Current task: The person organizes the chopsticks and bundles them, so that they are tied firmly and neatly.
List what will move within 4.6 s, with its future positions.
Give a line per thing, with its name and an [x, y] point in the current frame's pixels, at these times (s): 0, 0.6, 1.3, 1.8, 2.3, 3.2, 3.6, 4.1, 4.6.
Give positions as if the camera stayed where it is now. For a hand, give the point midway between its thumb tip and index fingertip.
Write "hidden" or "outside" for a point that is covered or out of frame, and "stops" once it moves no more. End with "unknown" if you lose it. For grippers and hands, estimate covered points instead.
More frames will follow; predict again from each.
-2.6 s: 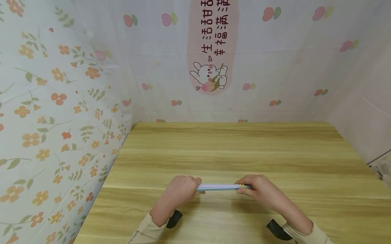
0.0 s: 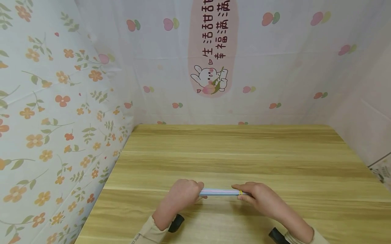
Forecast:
yellow rubber band: [241, 192] [239, 194] [239, 193] [238, 195] [236, 195] [236, 193] [234, 192] stops
right hand: [237, 193] [237, 195] [242, 199] [238, 199] [230, 194] [240, 200] [236, 199] [231, 196] [226, 193]

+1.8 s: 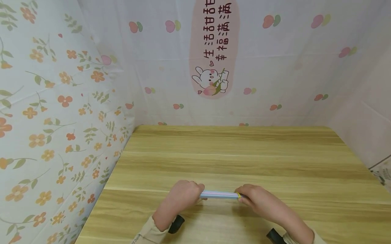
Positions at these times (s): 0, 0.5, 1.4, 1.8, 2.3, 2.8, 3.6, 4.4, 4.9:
yellow rubber band: [238, 196] [237, 196] [237, 194] [235, 193] [235, 194] [233, 195] [233, 194] [231, 194] [229, 195]
right hand: [239, 200] [231, 195] [240, 201] [237, 200] [232, 197] [227, 194] [237, 199] [229, 195] [223, 193]

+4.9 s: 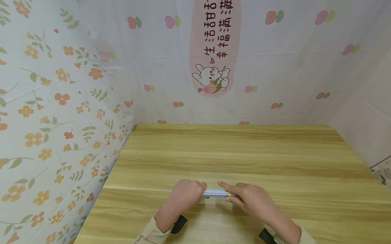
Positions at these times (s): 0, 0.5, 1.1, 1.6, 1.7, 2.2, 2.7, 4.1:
right hand: [224, 193] [233, 199] [233, 197] [227, 196] [226, 195] [221, 194] [230, 199] [220, 196]

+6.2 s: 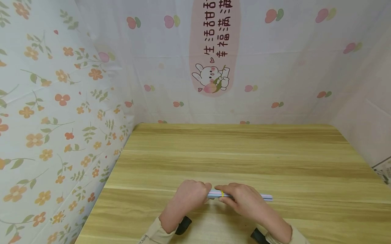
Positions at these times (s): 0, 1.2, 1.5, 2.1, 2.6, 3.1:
right hand: [219, 196] [229, 196] [229, 197] stops

